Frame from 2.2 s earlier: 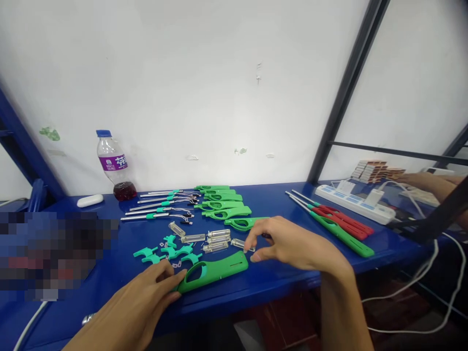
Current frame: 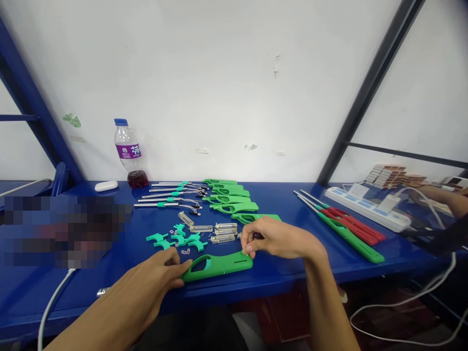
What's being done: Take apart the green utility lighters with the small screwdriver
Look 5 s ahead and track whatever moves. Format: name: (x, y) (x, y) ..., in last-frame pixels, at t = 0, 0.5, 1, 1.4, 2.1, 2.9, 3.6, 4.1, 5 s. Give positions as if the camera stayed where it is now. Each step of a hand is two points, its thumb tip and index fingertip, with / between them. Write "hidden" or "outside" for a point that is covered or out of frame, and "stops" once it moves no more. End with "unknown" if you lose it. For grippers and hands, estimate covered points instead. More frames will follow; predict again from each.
green lighter body shell: (218, 262) (220, 264) (219, 266) (222, 264) (223, 258) (214, 266) (210, 268) (210, 270) (225, 257)
green lighter cover shell: (220, 260) (221, 262) (220, 263) (221, 262) (223, 255) (212, 262) (211, 262) (211, 263) (241, 227)
small screwdriver: (257, 236) (234, 227) (225, 229) (244, 242) (246, 244) (248, 248) (272, 240) (270, 240) hidden
teal plastic trigger: (208, 261) (209, 262) (210, 262) (214, 260) (223, 253) hidden hidden (219, 267) (216, 257)
metal lighter nozzle tube with wires: (107, 288) (109, 288) (109, 290) (96, 295) (111, 284) (116, 272) (117, 278) (117, 282) (175, 264)
right hand: (245, 251)/(248, 257) (217, 231)/(216, 238) (208, 227)/(206, 232) (217, 256)/(216, 254) (219, 275)/(249, 268) (214, 270)/(232, 261) (209, 294)/(216, 263) (206, 294)/(215, 263) (226, 242)/(228, 226)

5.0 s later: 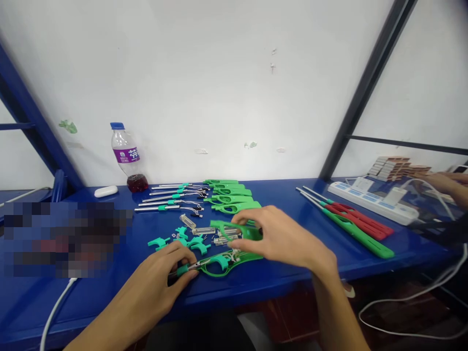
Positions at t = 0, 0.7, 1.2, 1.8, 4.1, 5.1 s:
green lighter body shell: (230, 261) (235, 266) (241, 277) (238, 274) (232, 279) (224, 277)
green lighter cover shell: (245, 230) (304, 224) stops
clear gas cartridge: hidden (249, 256) (248, 267) (244, 265) (238, 248) (219, 251)
teal plastic trigger: (221, 261) (220, 266) (225, 273) (218, 269) hidden hidden
metal lighter nozzle tube with wires: (179, 271) (181, 272) (140, 281) (139, 282) (139, 291) (159, 282)
left hand: (196, 267)/(195, 270) (197, 269)/(199, 269) (207, 269)/(217, 265) (203, 258)/(209, 264) (201, 262)/(216, 252) (204, 252)/(206, 266)
right hand: (230, 246)/(232, 229) (285, 217)/(285, 220) (256, 278)/(255, 266) (252, 273)/(252, 265) (228, 254)/(228, 254) (208, 263)/(209, 267)

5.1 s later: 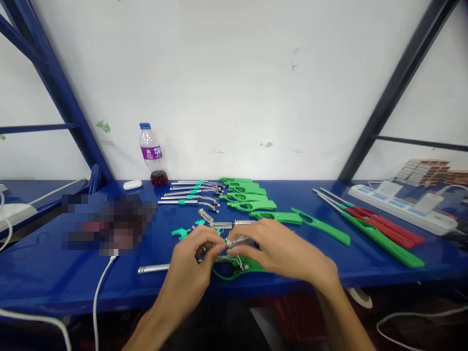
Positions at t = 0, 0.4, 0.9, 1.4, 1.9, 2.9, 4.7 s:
clear gas cartridge: (238, 243) (246, 240) (242, 241) (243, 241) (250, 234) (253, 233) (241, 248)
left hand: (225, 242)/(227, 255) (193, 236)/(191, 241) (194, 245)/(189, 251) (193, 244)/(187, 252) (195, 241)/(193, 246) (204, 235)/(203, 234) (184, 281)/(186, 277)
right hand: (229, 253)/(229, 256) (239, 249)/(237, 243) (232, 250)/(235, 248) (237, 248)/(235, 246) (244, 243)/(245, 240) (243, 242)/(243, 237) (243, 251)/(247, 250)

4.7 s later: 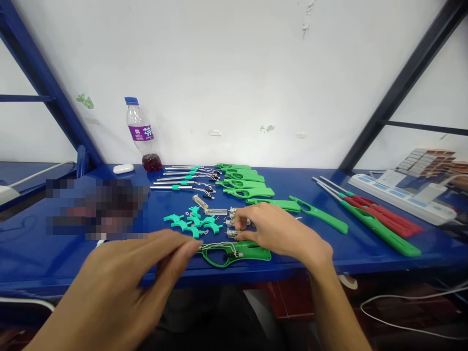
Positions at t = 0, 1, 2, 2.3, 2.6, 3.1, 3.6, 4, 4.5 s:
small screwdriver: (297, 218) (335, 242) (330, 240) (328, 239) (327, 238) (328, 237) (339, 225) (345, 217) (352, 209)
metal lighter nozzle tube with wires: hidden (198, 244) (189, 187) (189, 184) (191, 184) (194, 188) (178, 189) stops
left hand: (173, 266)/(177, 262) (190, 243)/(209, 243) (191, 193)/(191, 190) (195, 192)/(196, 185) (193, 192)/(195, 184) (191, 185)/(196, 182) (187, 225)/(172, 209) (210, 235)/(208, 230) (206, 248)/(211, 229)
right hand: (238, 237)/(242, 235) (260, 262)/(257, 247) (259, 264)/(255, 247) (258, 264)/(256, 247) (257, 262)/(255, 246) (257, 265)/(256, 246) (274, 219)/(281, 217) (320, 216)/(322, 208) (326, 212)/(332, 217)

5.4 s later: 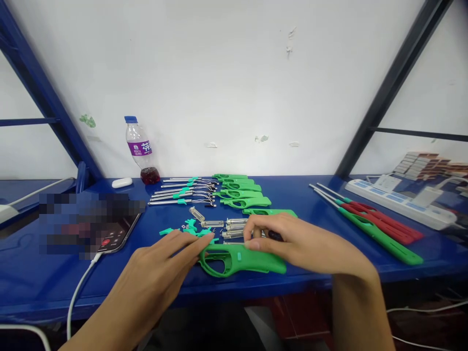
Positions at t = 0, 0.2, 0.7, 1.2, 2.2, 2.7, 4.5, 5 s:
green lighter body shell: (219, 267) (222, 268) (232, 264) (231, 264) (231, 266) (227, 268) (283, 231) (283, 231)
green lighter cover shell: (243, 258) (241, 259) (229, 244) (227, 248) (232, 261) (228, 263) (285, 228) (285, 228)
small screwdriver: (274, 235) (275, 237) (271, 234) (273, 237) (319, 247) (313, 253) hidden hidden
left hand: (195, 252)/(214, 237) (188, 247)/(208, 234) (174, 258)/(205, 240) (190, 252)/(207, 243) (196, 262)/(211, 258) (192, 264)/(207, 261) unknown
right hand: (245, 244)/(250, 252) (241, 247)/(242, 247) (239, 238)/(257, 263) (239, 247)/(242, 254) (244, 275)/(245, 258) (243, 275)/(238, 259) (301, 214)/(302, 211) (353, 225)/(357, 227)

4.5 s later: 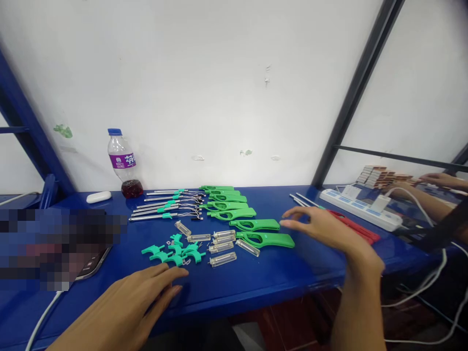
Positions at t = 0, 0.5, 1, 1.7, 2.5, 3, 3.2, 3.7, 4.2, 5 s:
small screwdriver: hidden hidden hidden (275, 238) (249, 244) (255, 230) (257, 225) (243, 247) (247, 242) (247, 247)
green utility lighter: hidden (349, 243) (324, 248) (211, 269) (207, 282) stops
right hand: (283, 224)/(284, 221) (327, 232)/(331, 233) unknown

